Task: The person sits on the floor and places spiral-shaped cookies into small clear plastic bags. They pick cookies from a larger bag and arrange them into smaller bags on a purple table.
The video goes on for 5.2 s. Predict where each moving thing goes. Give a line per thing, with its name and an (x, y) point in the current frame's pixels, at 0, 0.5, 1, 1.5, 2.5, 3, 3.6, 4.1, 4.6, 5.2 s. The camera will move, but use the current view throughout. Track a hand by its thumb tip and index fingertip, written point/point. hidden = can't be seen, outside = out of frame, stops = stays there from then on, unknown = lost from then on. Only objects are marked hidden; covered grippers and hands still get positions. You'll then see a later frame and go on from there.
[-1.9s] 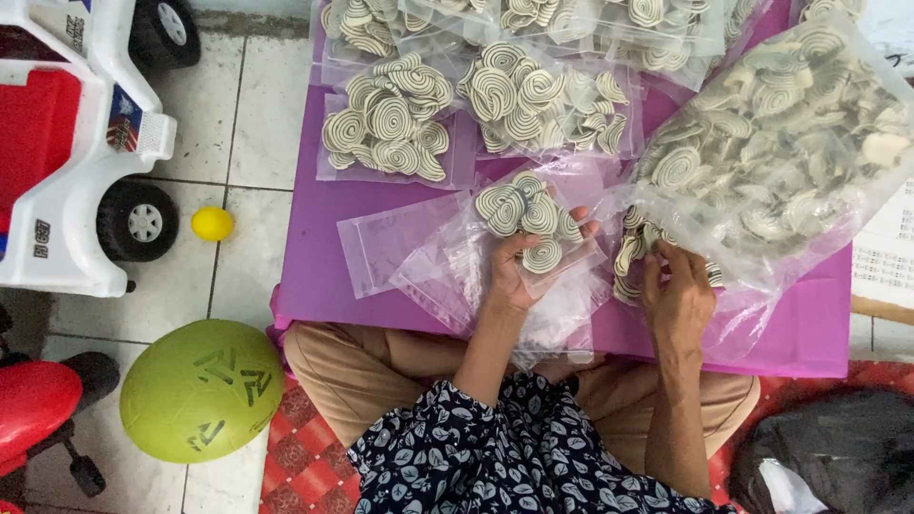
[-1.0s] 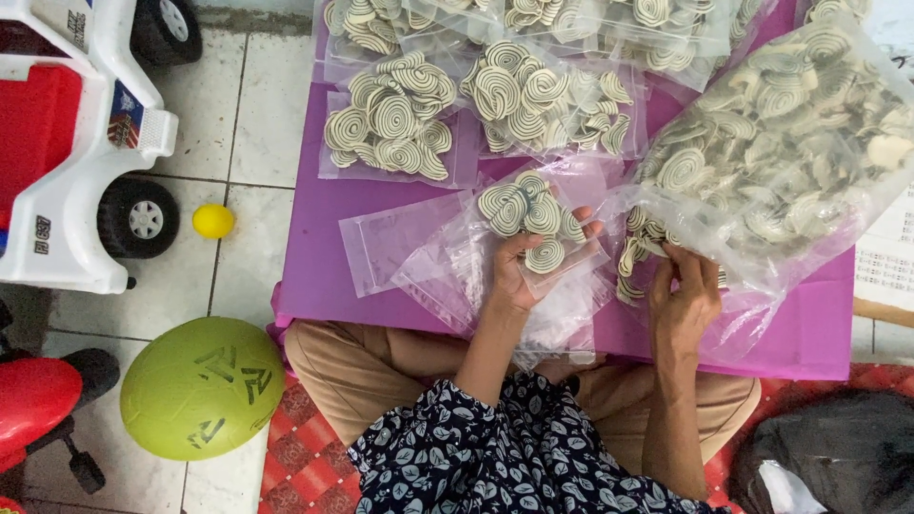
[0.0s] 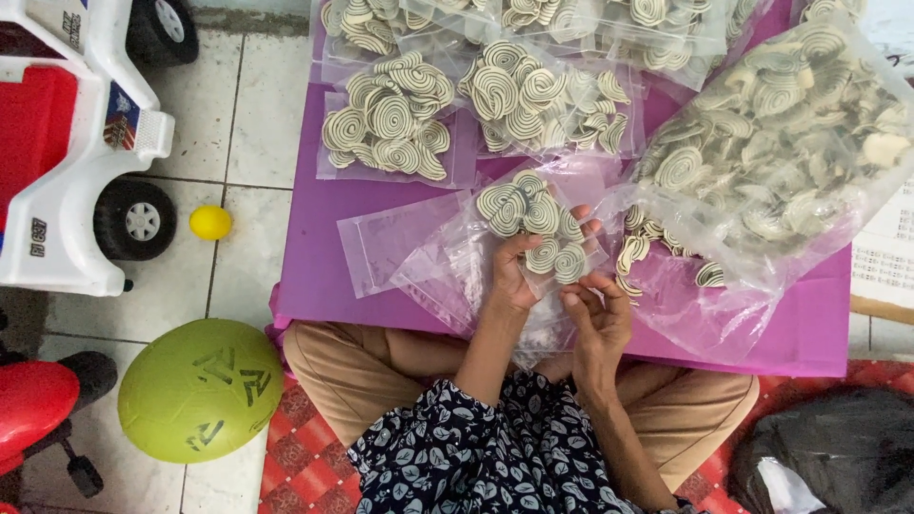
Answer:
small clear bag of spiral cookies: (533, 227) (534, 227) (532, 227) (532, 227) (535, 230) (535, 228) (582, 205) (570, 203) (570, 217) (570, 218)
left hand: (539, 241)/(574, 206) (534, 237)/(568, 199) (530, 234)/(562, 199) (528, 233)/(560, 198) (527, 234)/(558, 198) (533, 245)/(566, 202) (563, 233)/(579, 221) (592, 255)/(569, 228) (576, 247)/(569, 232) (576, 246)/(570, 225)
right hand: (570, 297)/(593, 280) (551, 313)/(564, 281) (569, 314)/(580, 280) (560, 309)/(569, 274) (556, 307)/(557, 276) (598, 269)/(576, 277) (615, 243)/(615, 246) (629, 248)/(627, 251) (629, 252)/(628, 261) (618, 251)/(614, 253)

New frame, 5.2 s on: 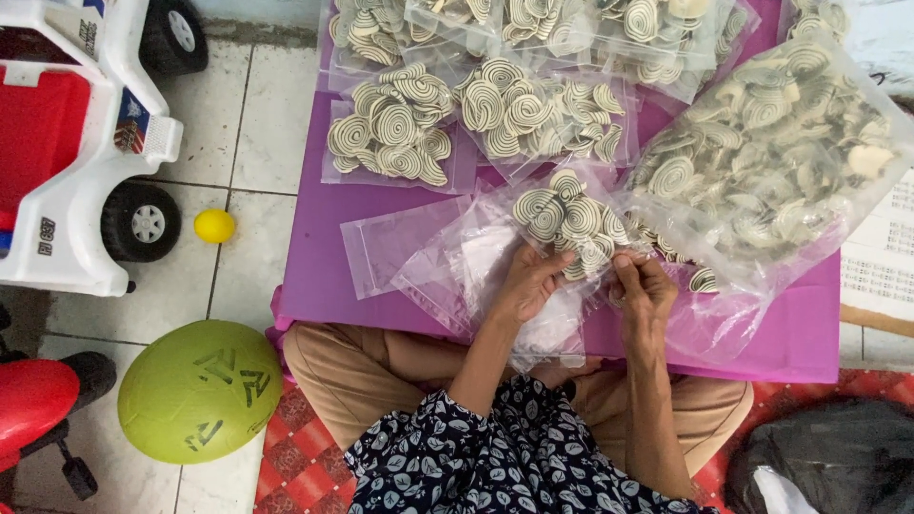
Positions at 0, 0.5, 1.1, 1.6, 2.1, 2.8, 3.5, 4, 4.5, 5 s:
small clear bag of spiral cookies: (570, 224) (570, 229) (566, 227) (555, 221) (556, 217) (569, 212) (566, 214) (566, 214) (565, 215) (601, 209)
left hand: (575, 252)/(570, 231) (569, 255)/(571, 239) (564, 255)/(564, 240) (557, 244)/(556, 224) (558, 242)/(556, 220) (585, 253)/(576, 229) (585, 257)/(579, 238) (589, 256)/(580, 233) (588, 259)/(578, 236) (589, 267)/(570, 226)
right hand: (617, 257)/(612, 258) (630, 246)/(629, 244) (625, 238)/(624, 246) (600, 263)/(599, 256) (596, 266)/(591, 263) (608, 259)/(601, 264) (613, 241)/(615, 242) (618, 225)/(621, 225) (626, 217)/(630, 212) (662, 220)/(665, 217)

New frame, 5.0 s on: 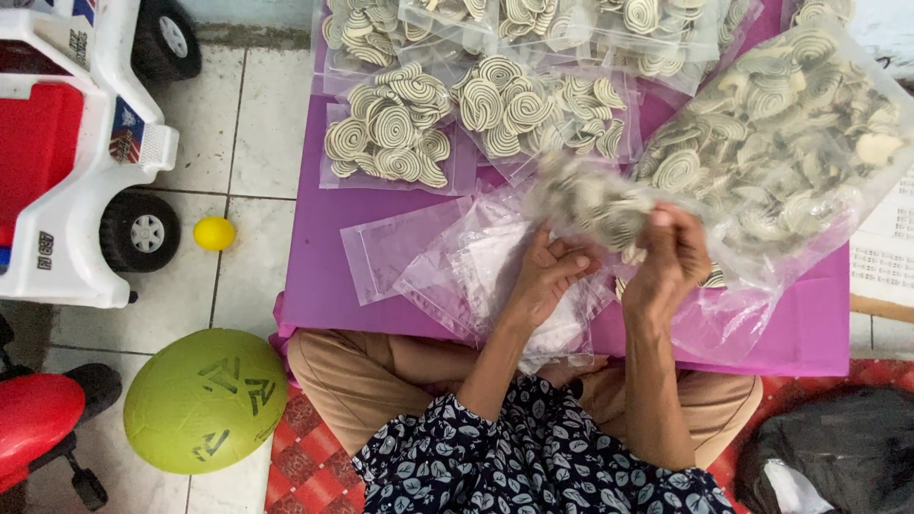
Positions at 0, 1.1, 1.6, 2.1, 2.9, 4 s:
small clear bag of spiral cookies: (597, 204) (618, 259) (595, 314) (592, 323) (574, 320) (568, 320)
left hand: (586, 263)/(567, 222) (601, 261)/(598, 235) (617, 309)/(618, 297) (614, 315)/(615, 302) (591, 306)/(593, 296) (553, 290)/(551, 288)
right hand: (658, 214)/(661, 211) (654, 269)/(653, 262) (627, 309)/(623, 303) (624, 314)/(618, 308) (606, 305)/(604, 301) (615, 314)/(617, 312)

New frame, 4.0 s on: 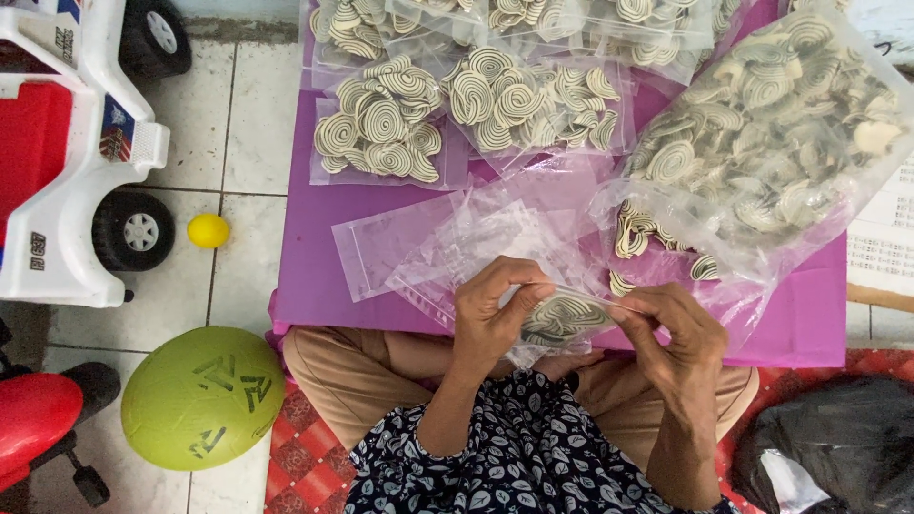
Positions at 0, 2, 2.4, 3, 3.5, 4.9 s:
small clear bag of spiral cookies: (566, 314) (557, 287) (562, 287) (598, 203) (575, 109) (579, 97)
right hand: (614, 307)/(616, 305) (615, 286)/(619, 283) (619, 289)/(624, 286) (561, 284)/(561, 280) (492, 301)/(497, 266) (565, 284)/(564, 263)

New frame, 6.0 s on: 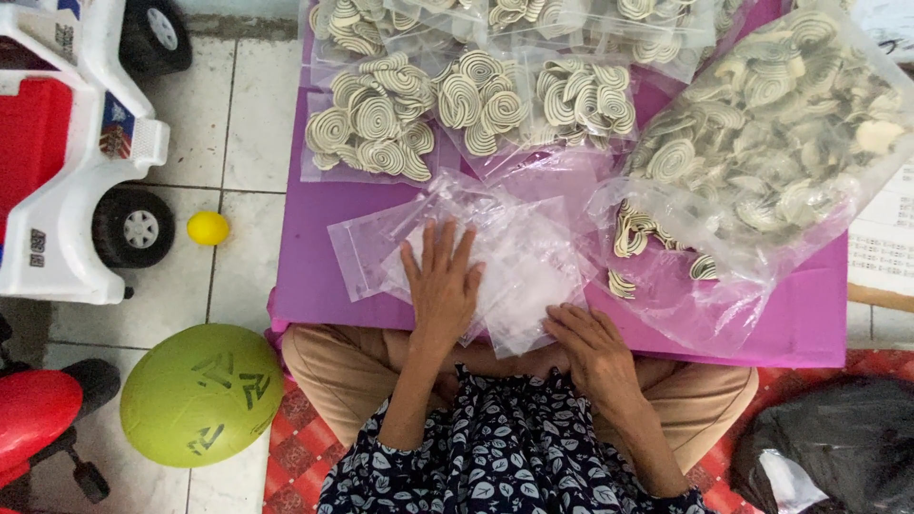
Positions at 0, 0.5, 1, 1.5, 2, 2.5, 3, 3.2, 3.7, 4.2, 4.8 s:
empty clear zip bag: (531, 286) (720, 266) (558, 225) (559, 211) (552, 219) (550, 225) (558, 225) (546, 228) (537, 238) (555, 267) (564, 260)
pile of empty clear plastic bags: (483, 263) (482, 262) (451, 254) stops
left hand: (482, 264)/(472, 230) (466, 256)/(467, 232) (526, 285)/(534, 267) (534, 293)/(539, 283) (541, 299)/(554, 286) (544, 294)/(554, 289) (542, 298)/(550, 294) (535, 303)/(540, 296) (541, 296)/(545, 268) (522, 291)/(508, 245) (558, 324)/(544, 281)
right hand: (561, 340)/(542, 325) (755, 344)/(750, 326) (546, 305)/(544, 290) (547, 308)/(557, 282) (552, 303)/(558, 282) (560, 300)/(557, 280) (563, 301)/(560, 287) (558, 298)/(555, 286) (566, 298)/(559, 270) (597, 296)/(592, 284) (544, 350)/(554, 291)

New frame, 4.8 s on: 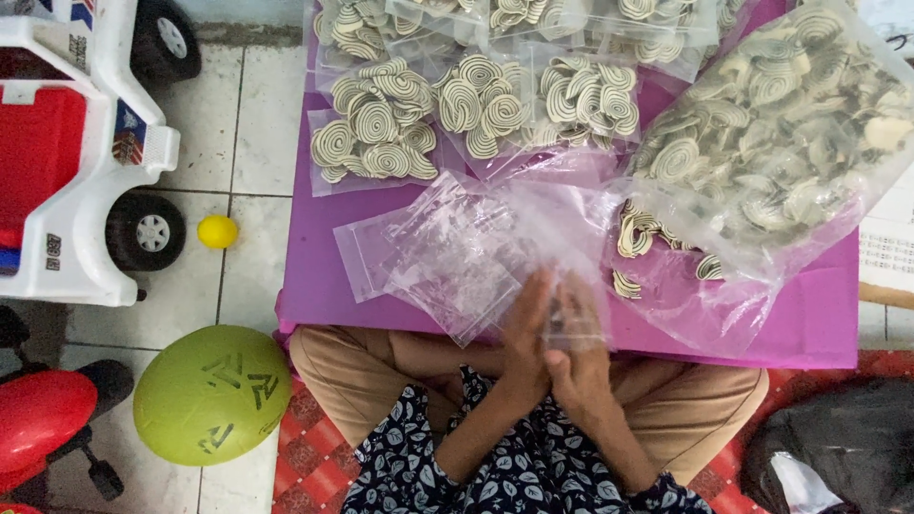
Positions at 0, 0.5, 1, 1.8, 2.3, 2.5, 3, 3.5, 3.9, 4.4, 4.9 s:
empty clear zip bag: (566, 260) (571, 256) (555, 247) (536, 233) (523, 218) stops
handful of spiral cookies: hidden hidden hidden hidden hidden (664, 229) (642, 236) (645, 253) (644, 252) (642, 245) (643, 240)
left hand: (559, 325)/(546, 281) (539, 326)/(536, 245) (556, 296)/(565, 222) (538, 260)/(563, 202) (515, 237)/(539, 178) stops
right hand: (545, 350)/(555, 292) (525, 359)/(548, 258) (563, 320)/(542, 282) (630, 290)/(590, 280) (665, 248)/(696, 239) (667, 226)/(689, 223) (618, 241)/(619, 222) (657, 285)/(642, 276) (630, 314)/(631, 290) (616, 292)/(622, 271) (612, 292)/(620, 282)

